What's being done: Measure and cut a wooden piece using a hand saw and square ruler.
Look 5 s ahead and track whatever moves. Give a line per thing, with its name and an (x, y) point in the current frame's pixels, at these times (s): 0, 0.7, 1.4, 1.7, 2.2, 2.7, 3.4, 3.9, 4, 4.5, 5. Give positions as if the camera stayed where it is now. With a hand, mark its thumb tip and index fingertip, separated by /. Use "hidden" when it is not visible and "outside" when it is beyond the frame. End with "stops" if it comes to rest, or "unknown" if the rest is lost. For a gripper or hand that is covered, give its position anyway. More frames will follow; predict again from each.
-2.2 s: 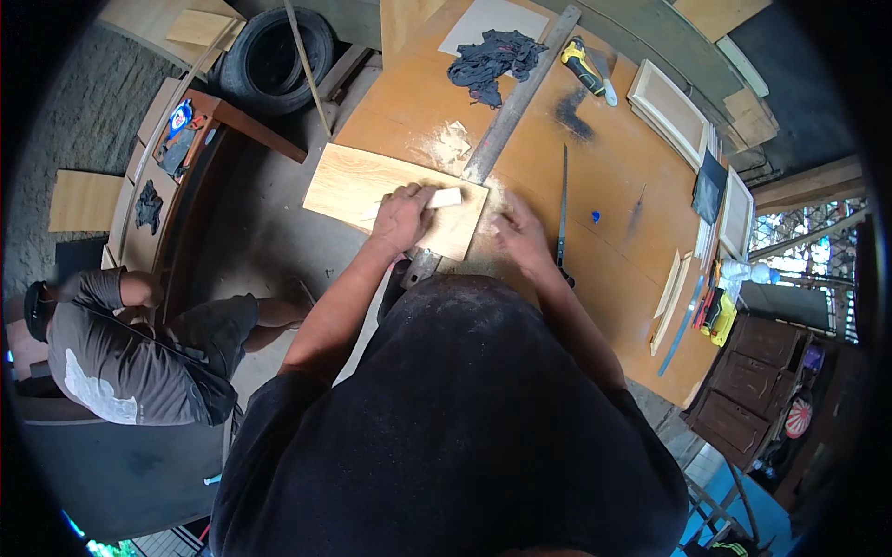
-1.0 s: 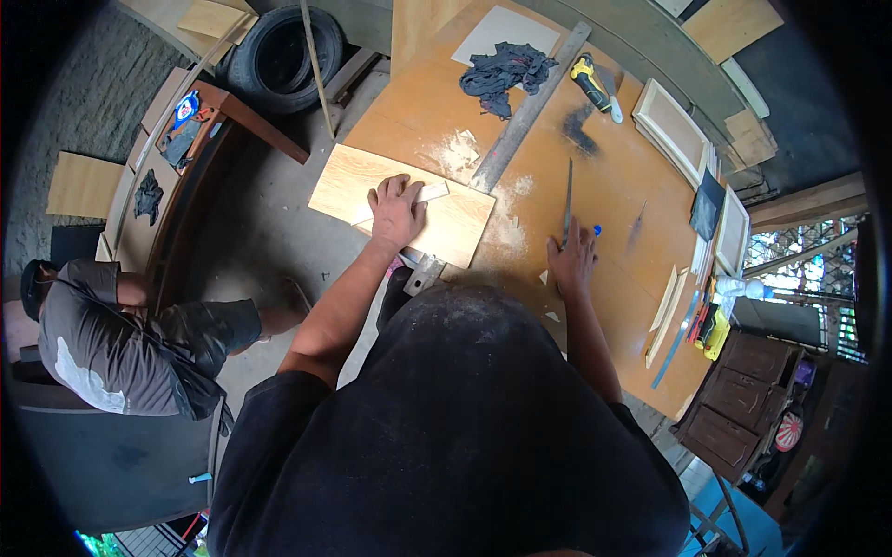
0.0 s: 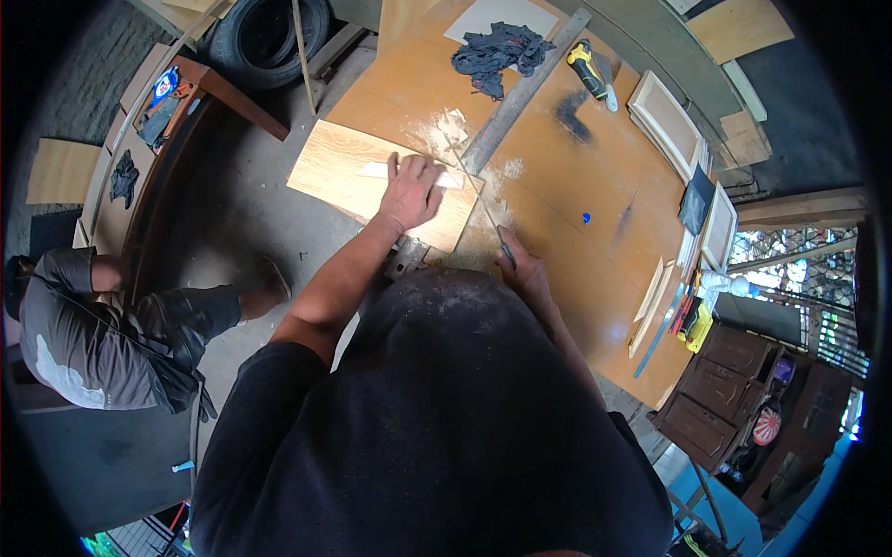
hand saw with thin blade: (482, 203) (469, 208) (472, 216) (472, 219) (473, 221) (471, 218) (468, 212) (460, 199) (467, 210) (473, 223) (475, 226)
right hand: (501, 255)/(503, 228) (493, 269)/(487, 239) (496, 277)/(491, 249) (497, 279)/(492, 254) (500, 278)/(494, 256) (500, 275)/(493, 254) (493, 267)/(484, 245) (490, 262)/(483, 238) (495, 269)/(487, 245) (496, 278)/(488, 255) (498, 281)/(492, 258)

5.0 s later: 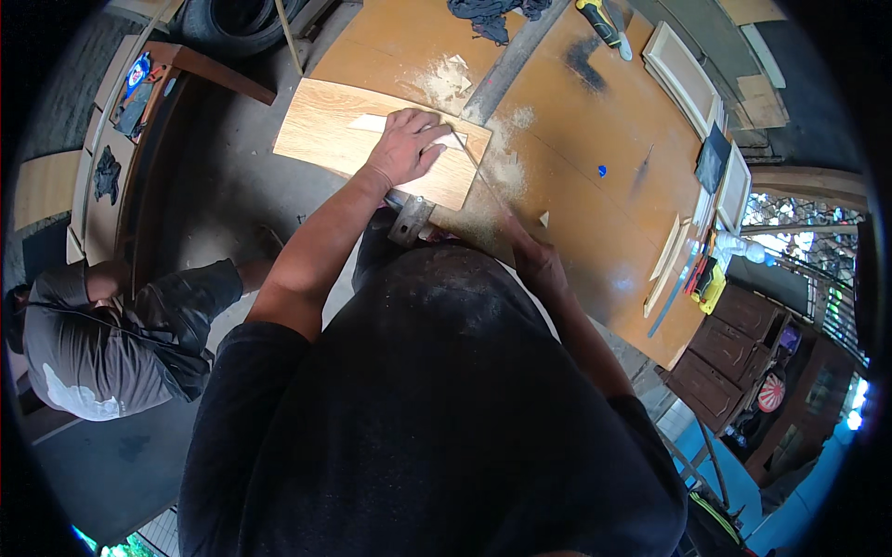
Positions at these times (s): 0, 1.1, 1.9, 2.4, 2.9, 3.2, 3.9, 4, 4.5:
hand saw with thin blade: (485, 181) (466, 149) (467, 152) (463, 144) (462, 144) (478, 169) (464, 148) (479, 172) (481, 174)
right hand: (510, 238)/(504, 214) (493, 207)/(487, 185) (495, 214)/(489, 188) (491, 206)/(484, 183) (494, 206)/(486, 184) (507, 229)/(499, 203) (492, 208)/(486, 183) (504, 230)/(498, 203) (509, 229)/(501, 205)

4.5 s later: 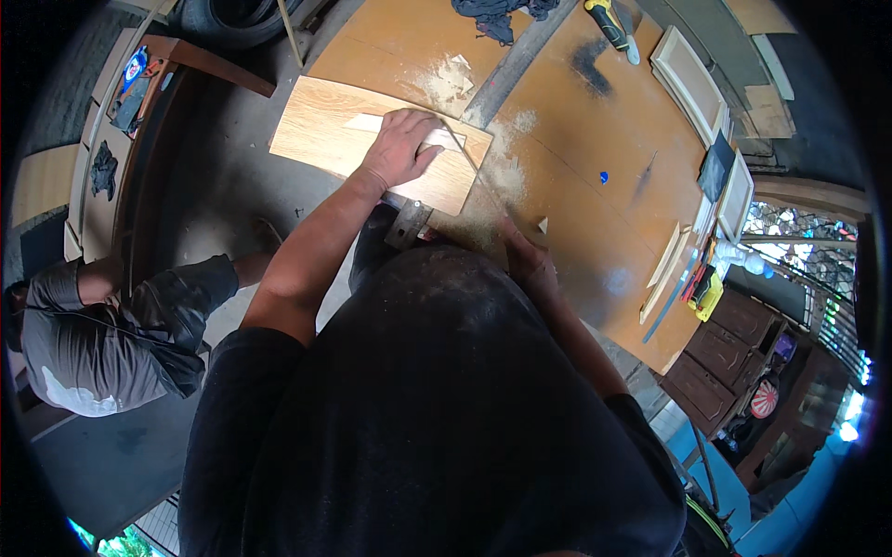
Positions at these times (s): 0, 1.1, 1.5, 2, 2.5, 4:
hand saw with thin blade: (481, 177) (459, 141) (476, 171) (486, 181) (487, 180) (485, 171)
right hand: (507, 234)/(500, 209) (489, 207)/(482, 181) (504, 246)/(500, 223) (508, 251)/(504, 228) (505, 248)/(505, 218) (509, 233)/(504, 208)

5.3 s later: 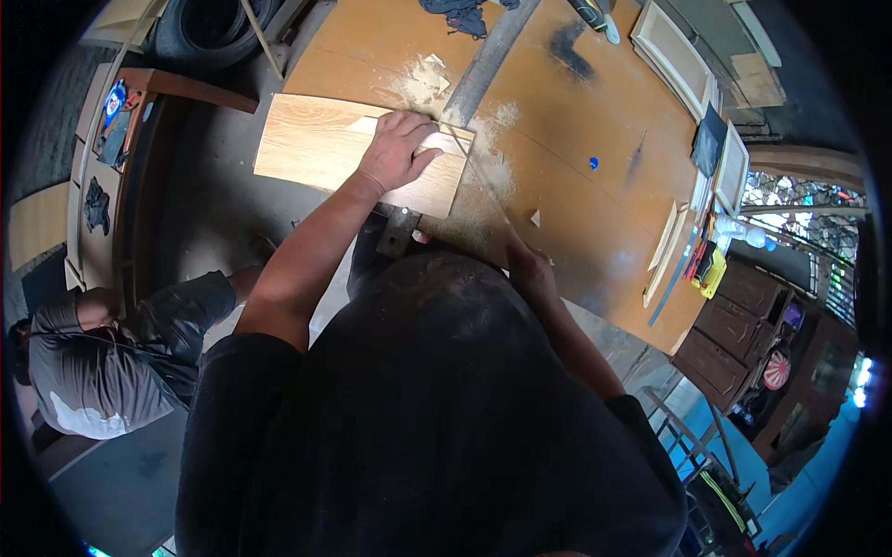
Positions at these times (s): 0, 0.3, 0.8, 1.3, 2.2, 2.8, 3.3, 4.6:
hand saw with thin blade: (485, 184) (466, 156) (467, 157) (468, 157) (452, 127) (453, 127) (457, 122) (486, 178)
right hand: (504, 250)/(503, 220) (496, 225)/(490, 199) (497, 222)/(491, 194) (496, 224)/(491, 199) (490, 202)/(484, 178) (485, 204)/(482, 177) (493, 197)/(488, 172) (504, 233)/(501, 207)

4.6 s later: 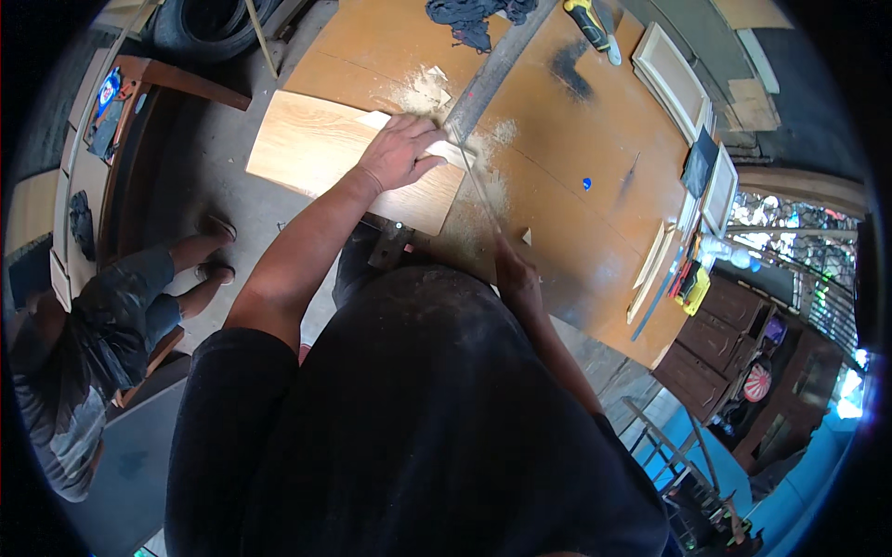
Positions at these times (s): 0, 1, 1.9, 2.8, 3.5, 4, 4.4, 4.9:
hand saw with thin blade: (481, 192) (493, 202) (471, 214) (470, 142) (498, 160) (494, 164) (496, 169) (499, 175)
small pale wood strip: (413, 139) (419, 135) (423, 164) (429, 138) (418, 137) (417, 141) (414, 139) (420, 143)
left hand: (441, 155)/(442, 132) (447, 156)/(448, 131) (433, 185)/(441, 160) (433, 148)/(426, 126) (427, 144)/(414, 127) stops
right hand: (497, 248)/(494, 222) (510, 262)/(510, 235) (479, 286)/(488, 250) (495, 179)/(487, 155) (536, 201)/(521, 179) (536, 209)/(522, 185) stops

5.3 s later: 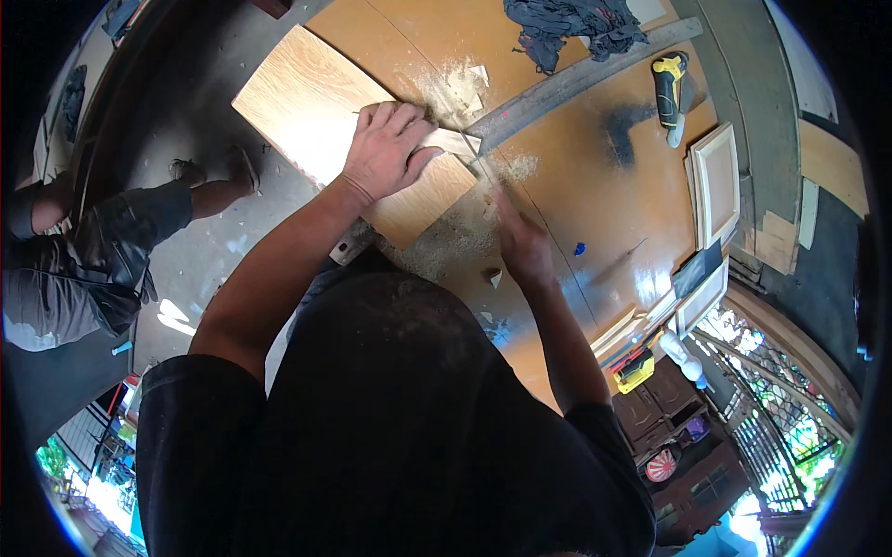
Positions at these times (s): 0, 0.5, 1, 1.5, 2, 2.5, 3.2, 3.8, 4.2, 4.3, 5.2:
hand saw with thin blade: (477, 156) (475, 153) (480, 153) (466, 135) (489, 186) (463, 134) (496, 191) (499, 194) (480, 164) (499, 194) (491, 170)
right hand: (504, 221)/(496, 194) (503, 216)/(496, 186) (518, 226)/(510, 196) (507, 208)/(497, 178) (516, 254)/(508, 223) (502, 204)/(491, 171) (529, 252)/(520, 217) (531, 259)/(524, 232) (514, 234)/(510, 205) (526, 260)/(522, 231) (520, 239)/(513, 210)

